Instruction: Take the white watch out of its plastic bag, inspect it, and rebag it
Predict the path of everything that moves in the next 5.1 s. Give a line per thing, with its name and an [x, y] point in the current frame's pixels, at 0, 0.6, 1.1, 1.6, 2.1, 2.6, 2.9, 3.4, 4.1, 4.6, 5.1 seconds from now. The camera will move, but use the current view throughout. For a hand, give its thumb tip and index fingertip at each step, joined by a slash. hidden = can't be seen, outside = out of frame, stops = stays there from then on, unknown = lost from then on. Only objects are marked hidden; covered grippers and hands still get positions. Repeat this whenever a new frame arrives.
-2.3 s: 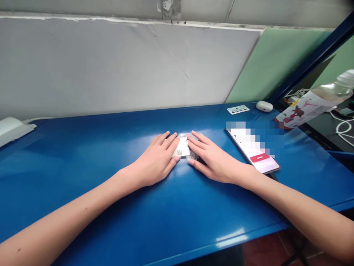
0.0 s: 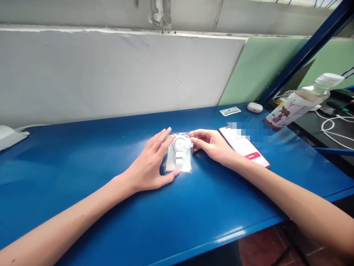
left hand: [175, 170]/[177, 136] [182, 175]/[175, 141] [175, 173]/[173, 141] [175, 172]/[170, 140] [176, 171]/[171, 139] [176, 172]/[172, 139] [176, 171]/[172, 139] [176, 175]/[174, 140] [173, 160]/[170, 141] [174, 163]/[167, 139] [175, 162]/[165, 139]
right hand: [190, 139]/[185, 137] [188, 172]/[181, 139] [185, 169]/[180, 136] [181, 170]/[177, 136] [182, 170]/[178, 137] [183, 169]/[180, 135] [187, 170]/[181, 136] [190, 171]/[183, 134] [189, 149]/[189, 144] [193, 160]/[186, 137] [193, 158]/[188, 135]

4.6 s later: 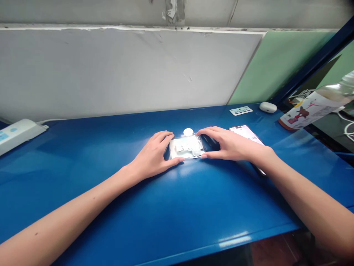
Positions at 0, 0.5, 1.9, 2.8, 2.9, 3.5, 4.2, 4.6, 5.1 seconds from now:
right hand: [203, 158]/[196, 135] [202, 157]/[197, 133] [202, 157]/[195, 132] [199, 152]/[194, 129] [199, 157]/[194, 129] [201, 161]/[197, 132] [191, 154]/[191, 129] [200, 147]/[187, 139] [202, 143]/[189, 140]

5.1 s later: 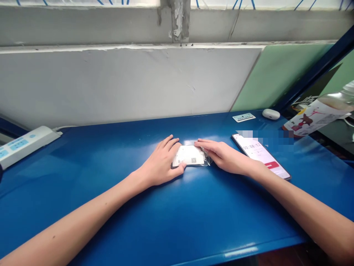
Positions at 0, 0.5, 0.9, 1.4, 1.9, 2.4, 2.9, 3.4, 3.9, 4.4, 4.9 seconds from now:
white wristwatch: hidden hidden hidden [200, 150] [204, 149] [203, 146] [204, 136] [189, 121] [178, 130] stops
clear plastic bag with white card: [190, 154] [186, 153] [187, 152] [187, 152] [188, 152] [186, 152] [185, 153] [178, 152] stops
left hand: [184, 164]/[182, 147] [185, 164]/[181, 145] [186, 163]/[182, 146] [186, 163]/[181, 146] [187, 162]/[181, 145] [186, 162]/[180, 146] [187, 156]/[177, 126] [183, 143]/[190, 150] [188, 143]/[201, 152] [184, 150]/[194, 156] [184, 150]/[194, 158]
right hand: [206, 150]/[193, 146] [203, 155]/[196, 150] [200, 160]/[196, 152] [202, 154]/[198, 149] [206, 156]/[201, 146] [206, 150]/[200, 144] [212, 139]/[204, 131] [172, 117]/[186, 126] [177, 115]/[160, 124] [179, 117]/[160, 128] [172, 121]/[160, 125]

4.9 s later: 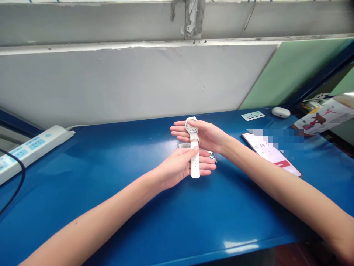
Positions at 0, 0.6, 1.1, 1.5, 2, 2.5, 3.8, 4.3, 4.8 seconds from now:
white wristwatch: [192, 130] [193, 129] [196, 132] [195, 132] [196, 131] [194, 133] [194, 129] [192, 136] [197, 142]
left hand: [199, 149]/[211, 157] [197, 147]/[206, 154] [204, 148]/[208, 149] [204, 149]/[213, 153] [205, 150]/[214, 153] [206, 151]/[214, 157] [178, 129]/[202, 137] [197, 141]/[208, 147] [204, 150]/[214, 159]
right hand: [187, 121]/[176, 124] [194, 115]/[176, 123] [188, 114]/[184, 120] [187, 125]/[176, 129] [191, 116]/[175, 124] [196, 111]/[176, 129] [189, 112]/[184, 122] [185, 123]/[182, 128] [195, 107]/[177, 129]

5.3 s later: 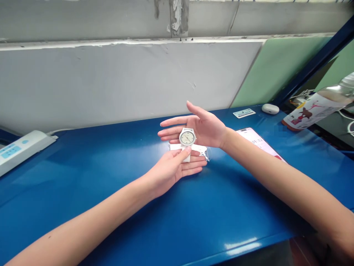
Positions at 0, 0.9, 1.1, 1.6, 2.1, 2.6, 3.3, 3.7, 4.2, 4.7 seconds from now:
white wristwatch: [187, 139] [194, 149] [202, 141] [210, 144] [203, 146] [202, 147] hidden hidden hidden hidden
left hand: [193, 147]/[201, 154] [193, 156]/[194, 146] [198, 162]/[193, 140] [193, 159]/[191, 142] stops
right hand: [181, 101]/[166, 129] [204, 156]/[193, 150] [214, 147]/[205, 141] [217, 150]/[209, 144] [213, 148]/[205, 146] [210, 148]/[204, 144] [206, 166]/[198, 151] [213, 144]/[210, 145] [206, 158]/[197, 150] [205, 158]/[195, 151]

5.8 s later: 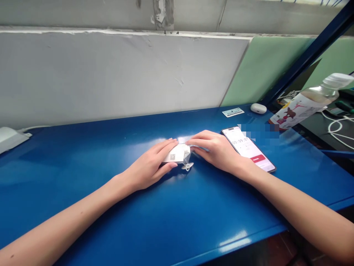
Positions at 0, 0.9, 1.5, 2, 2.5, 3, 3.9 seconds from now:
clear plastic bag with white card: [178, 153] [188, 155] [188, 161] [188, 160] [189, 160] [187, 158] [183, 155]
left hand: [174, 163]/[178, 144] [172, 171]/[176, 135] [169, 154]/[175, 138] [165, 147]/[170, 144] [174, 156]/[173, 141] [180, 177]/[179, 142] [178, 170]/[173, 139]
right hand: [192, 148]/[187, 146] [195, 137]/[191, 139] [193, 143]/[189, 142] [192, 143]/[188, 141] [196, 144]/[191, 143] [195, 146]/[187, 143] [192, 177]/[186, 137]

